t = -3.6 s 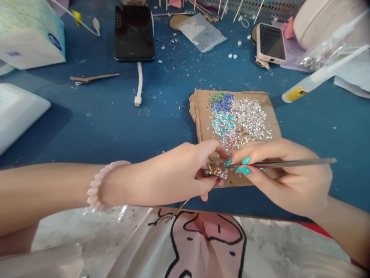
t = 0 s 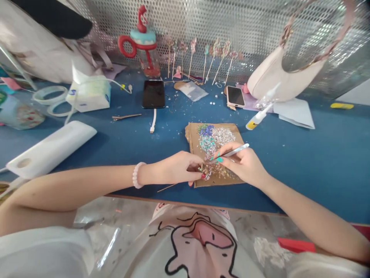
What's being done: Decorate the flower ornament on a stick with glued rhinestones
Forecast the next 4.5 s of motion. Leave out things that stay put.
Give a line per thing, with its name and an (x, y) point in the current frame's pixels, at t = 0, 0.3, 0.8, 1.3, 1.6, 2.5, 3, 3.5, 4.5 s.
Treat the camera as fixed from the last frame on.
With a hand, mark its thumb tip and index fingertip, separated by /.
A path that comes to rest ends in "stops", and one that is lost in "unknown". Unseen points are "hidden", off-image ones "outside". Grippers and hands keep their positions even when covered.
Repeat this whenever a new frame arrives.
metal tweezers: (230, 154) (231, 154) (230, 157) (230, 159) (230, 160) (230, 161) (231, 158) stops
right hand: (217, 159)/(218, 158) (218, 159)/(218, 159) (218, 162)/(217, 162) (219, 163)/(217, 164) (219, 164)/(216, 165) (220, 164)/(215, 166) (220, 163)/(217, 162) stops

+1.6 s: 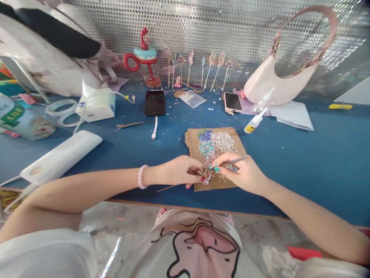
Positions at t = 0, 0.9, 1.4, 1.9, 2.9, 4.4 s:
metal tweezers: (228, 163) (228, 164) (230, 161) (229, 161) (228, 161) (224, 177)
left hand: (207, 181)/(203, 184) (208, 181)/(202, 184) (205, 180)/(203, 184) (205, 181)/(203, 184) (205, 181)/(201, 184) (202, 185)/(197, 191)
right hand: (218, 167)/(215, 168) (219, 167)/(214, 169) (219, 166)/(216, 165) (219, 166)/(216, 166) (218, 166)/(215, 166) (213, 175)/(210, 180)

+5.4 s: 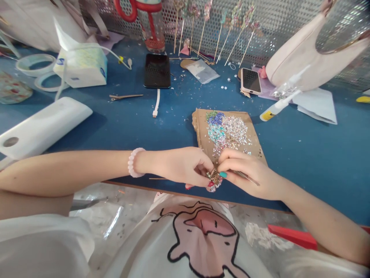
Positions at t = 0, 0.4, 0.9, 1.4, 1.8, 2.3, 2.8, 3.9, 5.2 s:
rhinestone flower ornament on a stick: (214, 180) (213, 184) (215, 180) (216, 164) (215, 161) (214, 162) (214, 161) (213, 163) (207, 169)
metal tweezers: (239, 175) (238, 176) (239, 174) (258, 162) (260, 158) (254, 160) (250, 166) (250, 171) (243, 148)
left hand: (210, 185)/(212, 193) (209, 190)/(210, 197) (212, 187)/(214, 194) (218, 171)/(206, 174) (216, 167)/(206, 172) (213, 166)/(208, 172) (213, 167)/(211, 172) (211, 168)/(208, 174) (203, 173)/(203, 180)
right hand: (224, 172)/(220, 179) (222, 176)/(220, 183) (225, 172)/(224, 180) (278, 157)/(235, 139) (280, 150)/(232, 151) (233, 167)/(227, 152) (230, 169)/(223, 159) (228, 168)/(225, 165) (224, 149)/(228, 153)

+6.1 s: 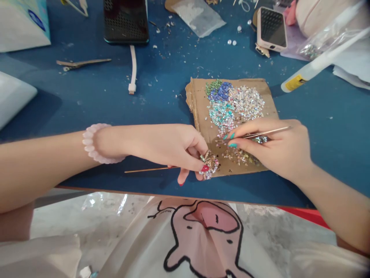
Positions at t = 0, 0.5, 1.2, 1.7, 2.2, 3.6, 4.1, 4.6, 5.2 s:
metal tweezers: (257, 134) (257, 132) (266, 140) (270, 172) (268, 176) (282, 103) stops
glue bottle with yellow label: (303, 76) (303, 76) (303, 76) (303, 76) (303, 76) (327, 90) (328, 95) (311, 89) outside
right hand: (228, 138)/(233, 143) (227, 136)/(230, 141) (229, 146)/(234, 148) (226, 167)/(232, 168) (230, 170)/(238, 171) (353, 45)/(337, 43) outside/(327, 51) (326, 61)/(314, 56) (345, 81)/(361, 76)

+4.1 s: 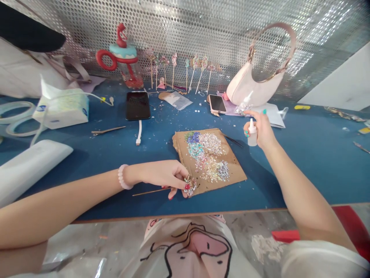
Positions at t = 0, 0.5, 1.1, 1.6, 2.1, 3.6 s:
glue bottle with yellow label: (252, 134) (244, 132) (269, 121) (300, 157) (254, 133) (211, 170)
right hand: (252, 112)/(242, 115) (242, 120)/(238, 117) (254, 128)/(259, 125) (292, 163)/(292, 160) (246, 135)/(248, 135) (210, 182)/(213, 172)

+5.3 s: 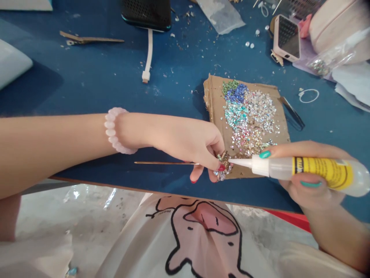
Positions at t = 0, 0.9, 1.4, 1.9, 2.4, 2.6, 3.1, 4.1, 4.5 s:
glue bottle with yellow label: hidden (309, 178) (300, 158) (314, 148) (299, 147) (298, 148) stops
left hand: (224, 178)/(220, 185) (223, 172)/(217, 184) (225, 171)/(217, 180) (225, 172)/(218, 180) (226, 173)/(216, 181) (224, 173)/(215, 181) (226, 173)/(212, 180) (222, 192)/(214, 178) (222, 170)/(216, 181)

